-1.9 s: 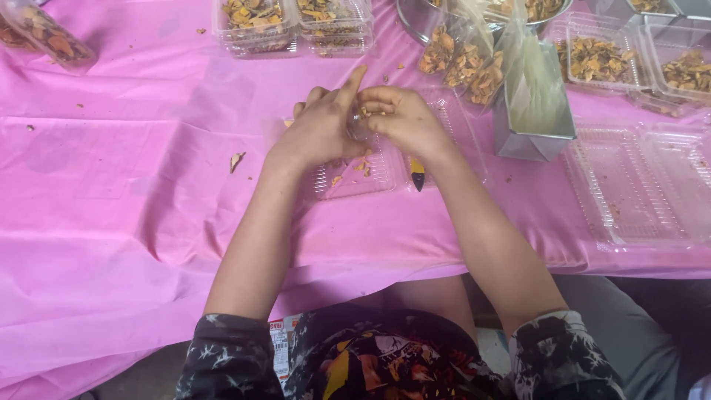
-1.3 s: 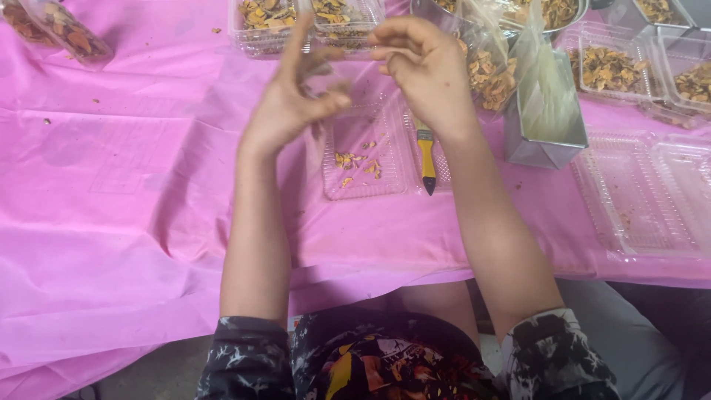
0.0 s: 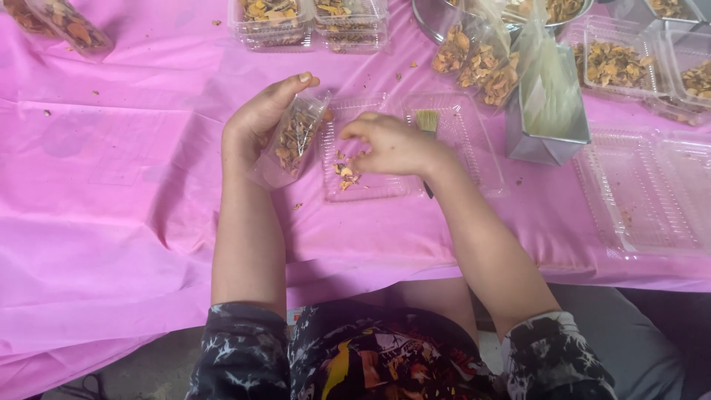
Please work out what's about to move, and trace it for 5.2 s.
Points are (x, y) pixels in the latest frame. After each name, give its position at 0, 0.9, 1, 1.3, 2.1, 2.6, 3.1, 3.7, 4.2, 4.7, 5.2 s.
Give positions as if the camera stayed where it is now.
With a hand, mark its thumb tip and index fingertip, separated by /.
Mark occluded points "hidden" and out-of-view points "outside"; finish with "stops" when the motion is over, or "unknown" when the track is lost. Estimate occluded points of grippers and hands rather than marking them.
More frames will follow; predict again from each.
clear zip bag of dried slices: (293, 138) (291, 136) (289, 137) (286, 99) (365, 110) (292, 112) (302, 111) (297, 102) (348, 105) (318, 123) (313, 127)
left hand: (311, 76)/(322, 79) (304, 71)/(316, 77) (305, 72)/(315, 75) (283, 47)/(275, 17) (386, 133)/(366, 33) (371, 115)/(381, 56) (329, 70)/(280, 0) (348, 90)/(311, 31) (371, 126)/(351, 42) (361, 84)/(308, 10) (360, 87)/(311, 16)
right hand: (355, 164)/(340, 141) (349, 182)/(326, 153) (352, 175)/(335, 169) (360, 154)/(344, 161) (398, 83)/(382, 71) (414, 82)/(395, 75) (375, 155)/(364, 161) (357, 165)/(351, 170) (386, 109)/(374, 107) (408, 101)/(395, 99) (400, 122)/(379, 123)

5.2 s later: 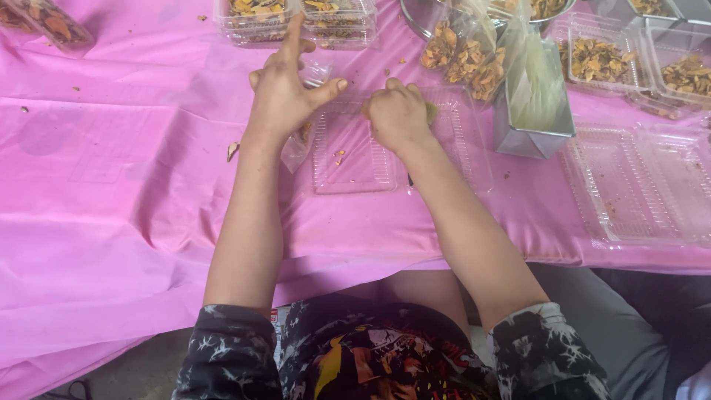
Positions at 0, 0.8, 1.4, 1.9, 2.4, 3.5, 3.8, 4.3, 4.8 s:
clear zip bag of dried slices: (302, 124) (303, 127) (365, 109) (371, 103) (363, 86) (645, 134) (575, 159) (458, 200) (368, 75)
left hand: (348, 84)/(298, 13) (348, 90)/(301, 17) (380, 135)/(372, 44) (393, 110)/(375, 40) (352, 69)/(352, 44) (346, 57)/(352, 61) (323, 47)/(334, 51) (335, 49)/(344, 49) (344, 57)/(348, 43)
right hand: (389, 120)/(368, 120) (351, 156)/(346, 168) (389, 85)/(372, 76) (365, 121)/(353, 89) (395, 78)/(384, 73) (649, 130)/(622, 131) (600, 179)/(607, 187) (504, 146)/(521, 168) (402, 35)/(414, 16)

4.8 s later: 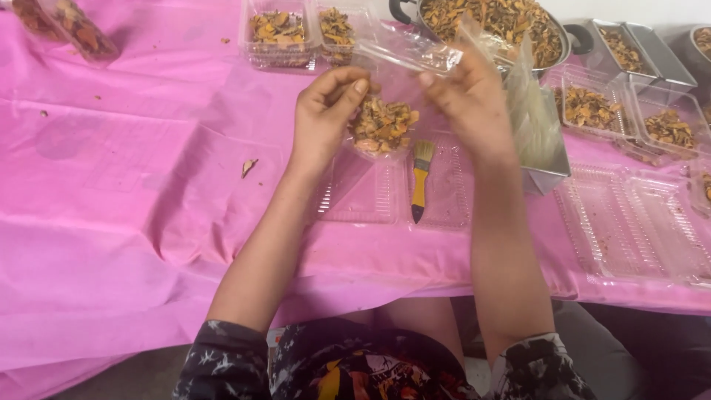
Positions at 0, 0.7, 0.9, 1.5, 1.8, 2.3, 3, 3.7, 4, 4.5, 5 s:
clear zip bag of dried slices: (386, 106) (392, 151) (393, 131) (394, 145) (394, 141) (388, 152) (409, 115) (436, 76) (441, 76) (462, 71) (462, 71)
empty clear clamshell container: (400, 180) (400, 180) (400, 180) (400, 180) (400, 180) (400, 180) (400, 180) (400, 156) (395, 157) (343, 150) (336, 157)
yellow-handled brush: (420, 181) (420, 181) (420, 181) (420, 181) (420, 181) (420, 181) (420, 181) (420, 181) (420, 181) (420, 181) (444, 114)
left hand: (365, 88)/(369, 76) (380, 100)/(380, 111) (377, 92)/(378, 104) (373, 95)/(359, 119) (388, 111)/(387, 100) (388, 109)/(386, 109) (365, 88)/(360, 64) (336, 122)/(319, 113) (317, 137)/(315, 114) (318, 110)/(309, 81) (347, 147)/(351, 122)
right hand: (420, 74)/(430, 57) (408, 107)/(399, 108) (423, 93)/(417, 92) (421, 94)/(434, 112) (405, 110)/(403, 100) (397, 109)/(403, 108) (439, 78)/(445, 70) (447, 90)/(448, 82) (457, 81)/(452, 87) (403, 119)/(423, 148) (421, 135)/(428, 116)

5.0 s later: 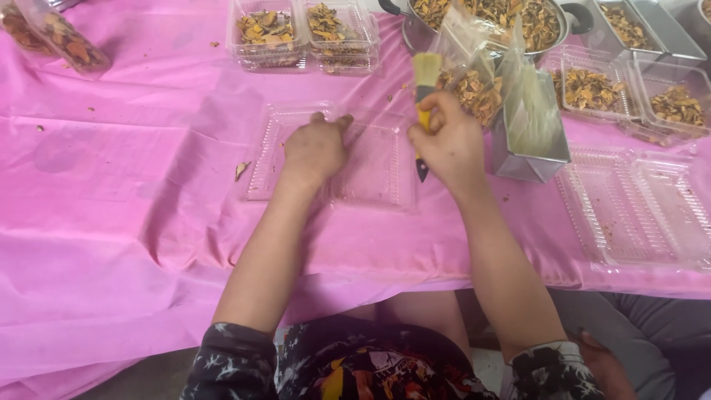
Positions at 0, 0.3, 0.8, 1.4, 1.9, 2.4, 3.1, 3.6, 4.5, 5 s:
empty clear clamshell container: (331, 158) (272, 121) (163, 105) (147, 138) stops
yellow-handled brush: (424, 113) (432, 111) (423, 118) (424, 117) (427, 113) (429, 74) (445, 79) (457, 88) (437, 123) (449, 117)
clear clamshell container of dried slices: (301, 26) (301, 26) (301, 26) (301, 26) (301, 26) (303, 24) (319, 52) (345, 143) (348, 151) (353, 153)
left hand: (341, 147)/(345, 121) (260, 100)/(258, 78) (150, 88)/(138, 103) (210, 123)/(214, 96) (301, 39)/(303, 14) (309, 35)/(310, 40) (319, 62)/(318, 68) (352, 187)/(352, 190) (364, 203)/(359, 199) (371, 195)/(361, 193)
right hand: (415, 131)/(422, 111) (428, 125)/(430, 109) (419, 131)/(421, 115) (412, 133)/(417, 117) (412, 134)/(416, 116) (424, 119)/(419, 95) (437, 107)/(441, 85) (447, 117)/(450, 83) (425, 101)/(426, 129) (418, 104)/(421, 110)

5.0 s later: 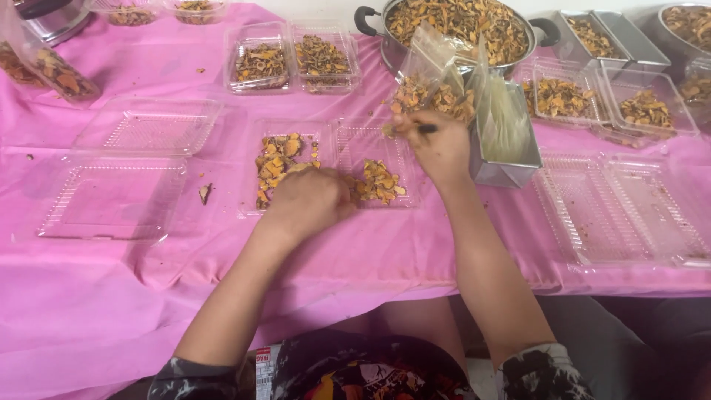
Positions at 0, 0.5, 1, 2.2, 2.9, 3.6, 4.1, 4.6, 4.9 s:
yellow-handled brush: (409, 129) (408, 141) (418, 131) (426, 129) (422, 142) (415, 131) (432, 130) (420, 129) (418, 144)
dried orange slice: hidden hidden hidden hidden (365, 154) (360, 111) (382, 154) stops
dried orange slice: hidden hidden hidden hidden hidden hidden hidden (352, 172) (348, 131)
left hand: (350, 207)/(341, 205) (365, 170)/(364, 158) (337, 157)/(336, 148) (351, 175)/(360, 173) (360, 151)/(362, 147) (357, 112)/(360, 111) (347, 145)/(343, 151) (346, 172)/(350, 168) (343, 125)/(344, 101)
right hand: (391, 118)/(395, 123) (401, 124)/(407, 132) (423, 105)/(421, 128) (443, 96)/(428, 122) (431, 107)/(425, 130) (445, 109)/(426, 121) (455, 95)/(437, 125) (442, 102)/(421, 122) (427, 116)/(418, 136)

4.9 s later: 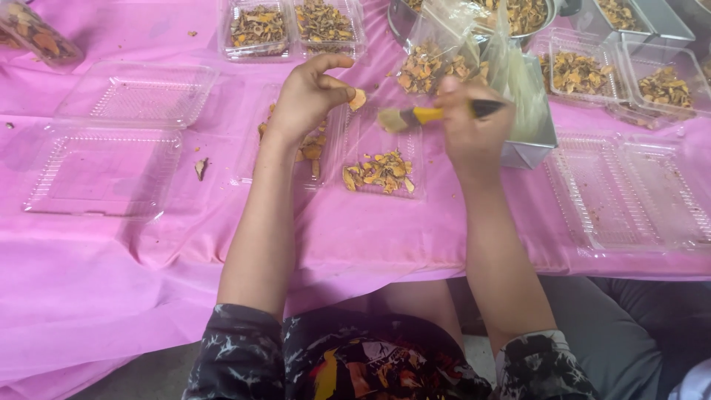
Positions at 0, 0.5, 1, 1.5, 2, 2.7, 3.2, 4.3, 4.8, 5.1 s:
yellow-handled brush: (435, 113) (427, 110) (454, 91) (452, 95) (448, 99) (413, 112) (461, 85) (427, 108) (441, 102) (431, 110)
dried orange slice: (357, 99) (369, 83) hidden hidden hidden hidden hidden hidden hidden hidden
dried orange slice: hidden hidden hidden hidden (381, 139) (360, 102) (365, 96) (369, 100) (398, 141) (398, 141)
left hand: (352, 92)/(354, 65) (366, 79)/(365, 56) (378, 152)/(368, 149) (380, 162)/(385, 148) (367, 153)/(380, 154) (351, 100)/(361, 71) (354, 94)/(357, 99) (359, 95)/(362, 79) (383, 163)/(377, 153) (374, 122)/(370, 124)
right hand: (447, 82)/(435, 105) (452, 74)/(427, 99) (490, 54)/(457, 84) (482, 55)/(454, 88) (473, 56)/(450, 92) (420, 89)/(445, 130) (527, 60)/(475, 79) (445, 70)/(428, 99) (464, 65)/(444, 92) (447, 82)/(438, 107)

